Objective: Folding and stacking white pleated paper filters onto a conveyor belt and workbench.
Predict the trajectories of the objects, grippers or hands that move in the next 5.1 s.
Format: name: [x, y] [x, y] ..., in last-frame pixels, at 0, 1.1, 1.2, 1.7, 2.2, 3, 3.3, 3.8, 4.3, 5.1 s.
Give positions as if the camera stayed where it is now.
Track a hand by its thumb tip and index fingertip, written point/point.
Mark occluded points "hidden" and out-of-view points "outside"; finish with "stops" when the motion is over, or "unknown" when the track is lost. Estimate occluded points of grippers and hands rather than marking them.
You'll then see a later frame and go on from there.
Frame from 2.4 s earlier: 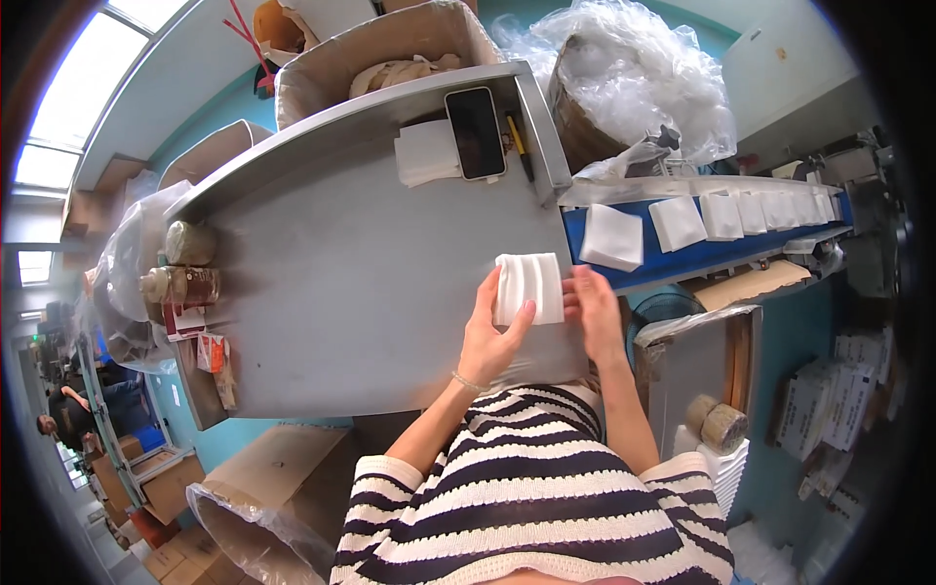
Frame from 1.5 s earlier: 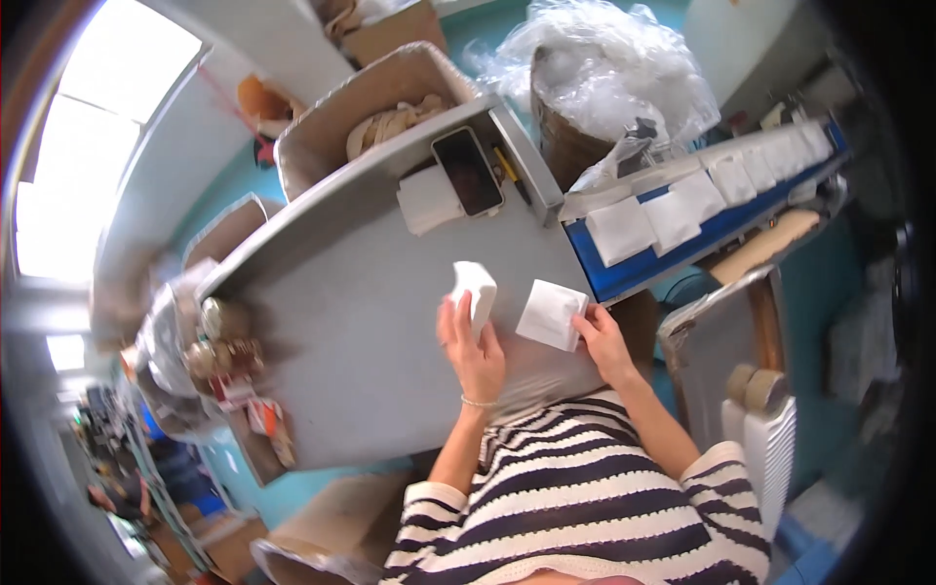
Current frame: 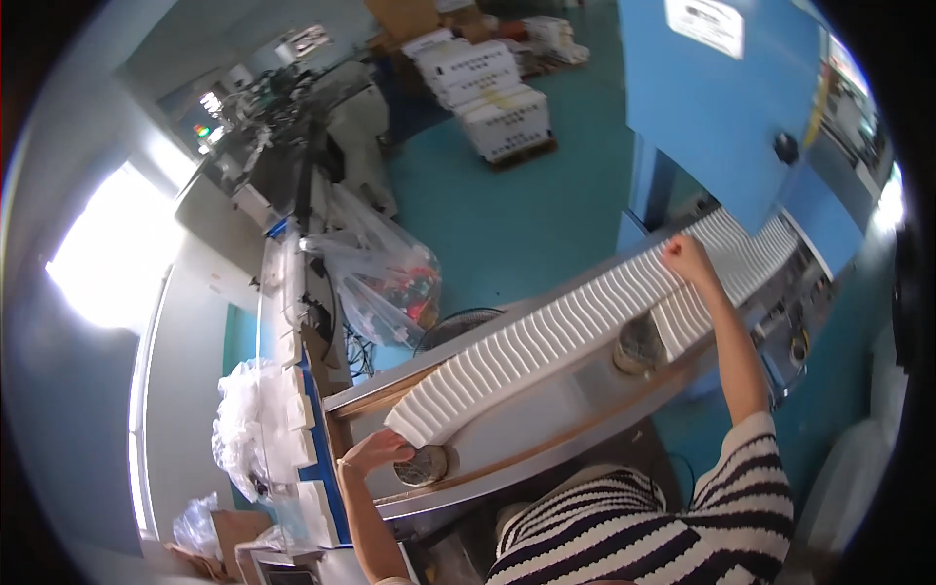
long row of folded white paper filters: [534, 341] [347, 459] [326, 466] outside outside outside outside outside outside outside
folded white paper filter: hidden hidden hidden hidden hidden hidden [359, 535] [312, 493] stops
folded white paper filter: hidden hidden hidden hidden hidden hidden hidden [342, 539] [303, 501] [303, 501]
left hand: [410, 446]/[416, 431] [328, 482]/[307, 464] [320, 505]/[296, 487] outside outside outside outside outside outside outside
right hand: [667, 254]/[670, 253] [517, 351]/[514, 312] [496, 362]/[492, 319] [380, 584]/[366, 550] [361, 555]/[371, 551] [348, 531]/[358, 527] [356, 533]/[361, 532] [353, 530]/[360, 529] [351, 555]/[361, 550] [344, 531]/[354, 530]

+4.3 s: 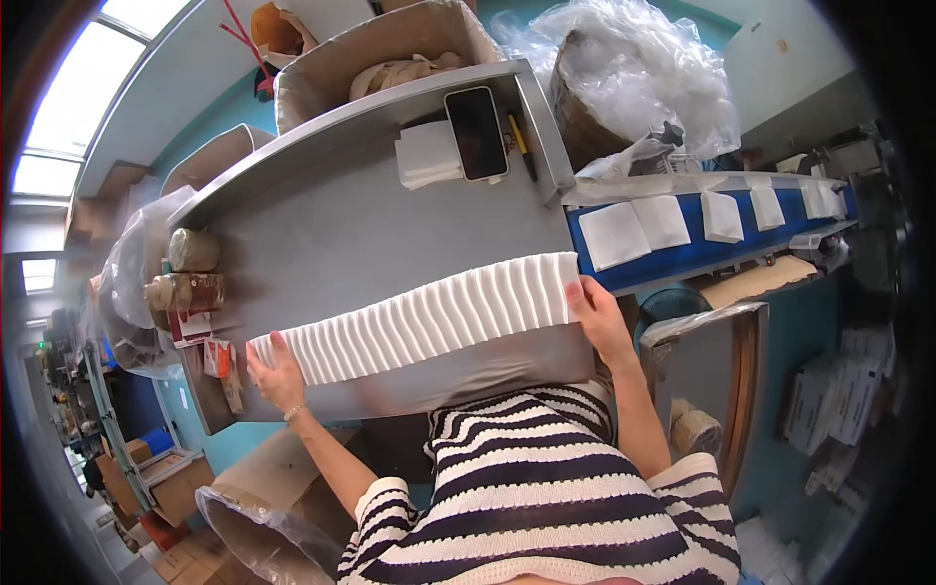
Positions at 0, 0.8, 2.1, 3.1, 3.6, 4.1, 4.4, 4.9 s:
folded white paper filter: hidden hidden hidden [588, 253] [574, 269] [669, 220] stops
left hand: [274, 333]/[246, 343] [289, 332]/[250, 339] [300, 324]/[260, 331] [550, 258]/[542, 240] [556, 260]/[545, 241] [350, 253]/[335, 243] [240, 320]/[244, 324] [242, 339]/[249, 333]
right hand: [565, 287]/[560, 284] [600, 269]/[589, 271] [552, 293]/[551, 284] [604, 265]/[598, 259] [576, 282]/[572, 280] [557, 285]/[550, 276] [567, 281]/[565, 275] [575, 276]/[567, 276]

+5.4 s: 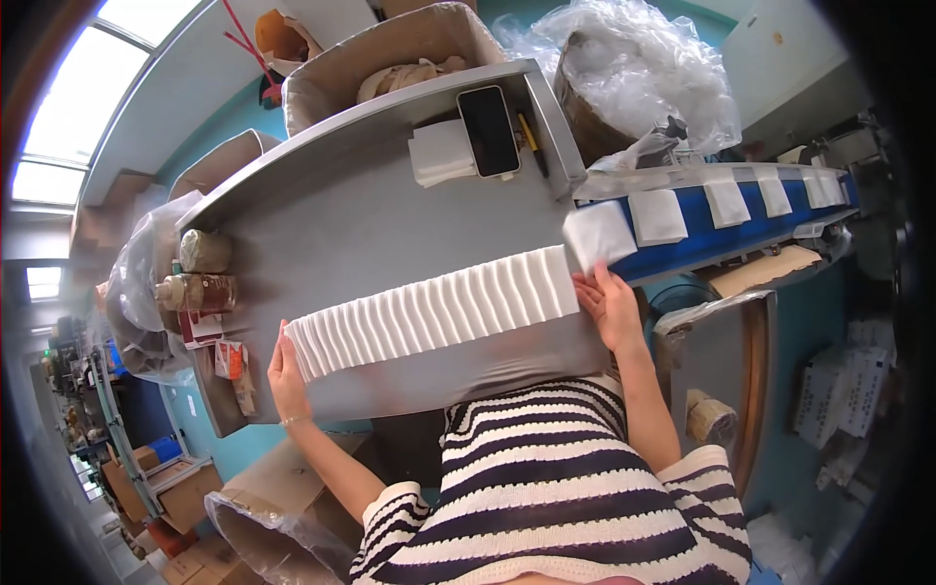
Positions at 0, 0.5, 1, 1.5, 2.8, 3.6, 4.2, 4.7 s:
long row of folded white paper filters: [430, 313] [445, 308] [436, 308] [446, 300] [462, 287] [465, 288] [459, 294] [458, 301]
folded white paper filter: [600, 235] [725, 201] [725, 201] [725, 201] hidden hidden hidden hidden
folded white paper filter: hidden hidden hidden hidden [601, 255] [680, 207] [680, 207] hidden
left hand: [278, 339]/[285, 326] [296, 330]/[296, 318] [289, 326]/[304, 316] [323, 321]/[303, 313] [380, 306]/[336, 290] [381, 307]/[340, 291] [376, 307]/[328, 291] [401, 312]/[355, 292]
right hand: [587, 268]/[576, 269] [564, 296]/[553, 290] [581, 268]/[576, 265] [572, 275]/[573, 257] [609, 272]/[599, 271] [566, 293]/[559, 284] [577, 293]/[570, 280] [568, 287]/[559, 284]

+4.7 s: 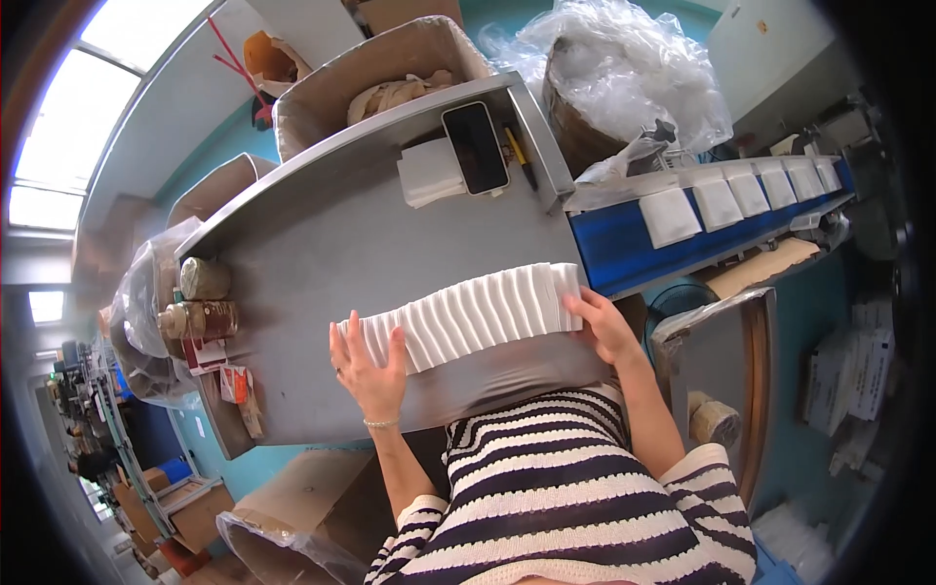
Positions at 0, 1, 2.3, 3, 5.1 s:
long row of folded white paper filters: [456, 319] [459, 312] [476, 311] [466, 309] [487, 305]
left hand: [400, 332]/[354, 314] [410, 328]/[360, 312] [430, 322]/[384, 305] [443, 324]/[392, 304] [510, 332]/[449, 293]
right hand: [566, 301]/[557, 297] [554, 309]/[545, 303] [546, 287]/[549, 280] [557, 303]/[550, 294] [537, 300]/[544, 288]

